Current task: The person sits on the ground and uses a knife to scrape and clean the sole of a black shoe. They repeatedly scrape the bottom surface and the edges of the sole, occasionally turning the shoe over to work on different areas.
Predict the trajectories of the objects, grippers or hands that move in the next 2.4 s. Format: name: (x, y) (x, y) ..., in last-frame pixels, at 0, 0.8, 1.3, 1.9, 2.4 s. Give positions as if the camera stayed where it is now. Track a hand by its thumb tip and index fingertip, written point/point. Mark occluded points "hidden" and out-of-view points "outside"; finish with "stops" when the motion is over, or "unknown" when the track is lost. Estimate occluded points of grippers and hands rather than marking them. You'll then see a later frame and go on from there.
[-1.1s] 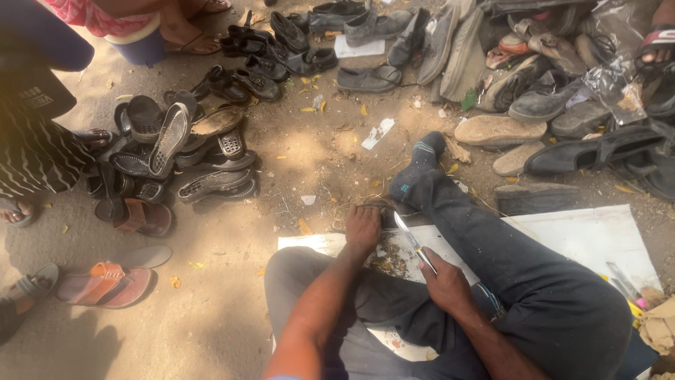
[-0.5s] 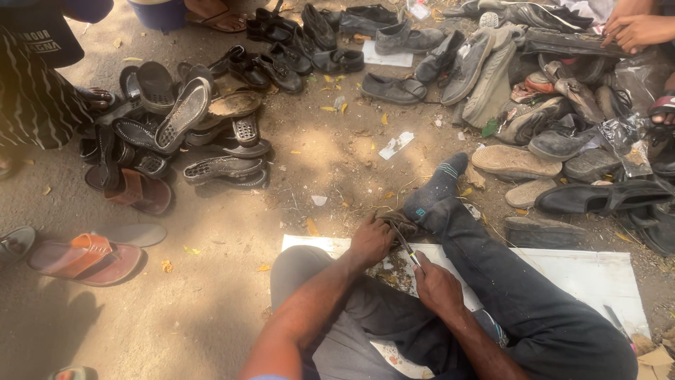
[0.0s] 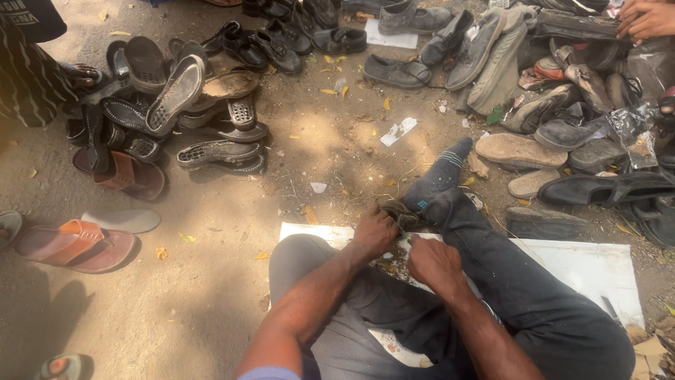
knife: (408, 240) (406, 248) (411, 249) (402, 244) (394, 256)
right hand: (418, 250)/(420, 246) (408, 272)/(413, 258) (418, 273)/(423, 255) (406, 263)/(411, 249) (391, 264)/(387, 260)

